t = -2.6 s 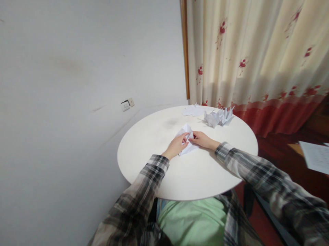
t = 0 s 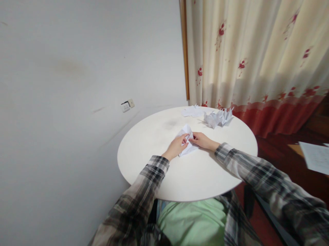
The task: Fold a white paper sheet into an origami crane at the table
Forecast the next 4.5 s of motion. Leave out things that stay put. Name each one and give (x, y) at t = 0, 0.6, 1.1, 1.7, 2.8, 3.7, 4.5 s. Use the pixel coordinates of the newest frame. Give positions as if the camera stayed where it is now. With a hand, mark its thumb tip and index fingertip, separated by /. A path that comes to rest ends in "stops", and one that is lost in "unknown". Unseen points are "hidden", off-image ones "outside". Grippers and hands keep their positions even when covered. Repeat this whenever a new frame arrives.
left hand: (188, 144)/(190, 135) (188, 143)/(189, 136) (188, 144)/(189, 141) (188, 144)/(189, 141) (187, 147)/(190, 141) (189, 144)/(187, 146) (187, 142)/(187, 145)
right hand: (190, 139)/(189, 139) (190, 140)/(189, 138) (190, 139)/(190, 140) (190, 139)/(190, 139) (190, 135)/(191, 141) (191, 133)/(191, 139) (189, 137)/(188, 138)

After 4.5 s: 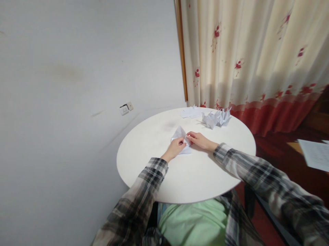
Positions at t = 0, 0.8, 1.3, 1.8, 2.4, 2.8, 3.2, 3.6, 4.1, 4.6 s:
left hand: (186, 143)/(186, 146) (187, 143)/(185, 146) (186, 143)/(185, 144) (187, 142)/(186, 143) (188, 144)/(184, 144) (186, 143)/(182, 143) (183, 142)/(184, 140) (185, 144)/(188, 137) stops

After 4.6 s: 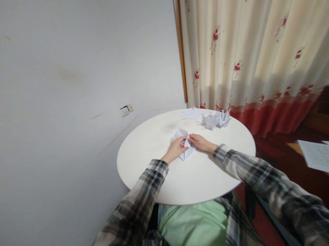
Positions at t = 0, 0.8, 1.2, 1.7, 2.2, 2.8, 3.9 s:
left hand: (188, 148)/(188, 138) (188, 146)/(184, 133) (188, 146)/(186, 134) (187, 143)/(188, 139) (186, 142)/(188, 143) (185, 145)/(187, 147) (186, 146)/(186, 148)
right hand: (188, 139)/(189, 142) (189, 138)/(185, 134) (188, 140)/(186, 132) (188, 140)/(185, 131) (189, 138)/(185, 131) (188, 139)/(186, 132) (189, 138)/(188, 134)

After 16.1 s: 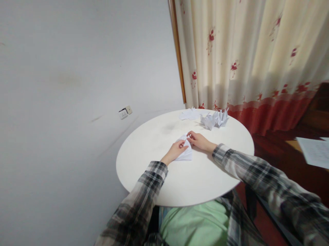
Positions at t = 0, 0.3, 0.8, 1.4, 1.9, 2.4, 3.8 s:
right hand: (188, 139)/(187, 137) (188, 139)/(187, 137) (188, 138)/(187, 137) (187, 140)/(187, 130) (186, 141)/(186, 132) (185, 141)/(189, 142) (186, 141)/(189, 141)

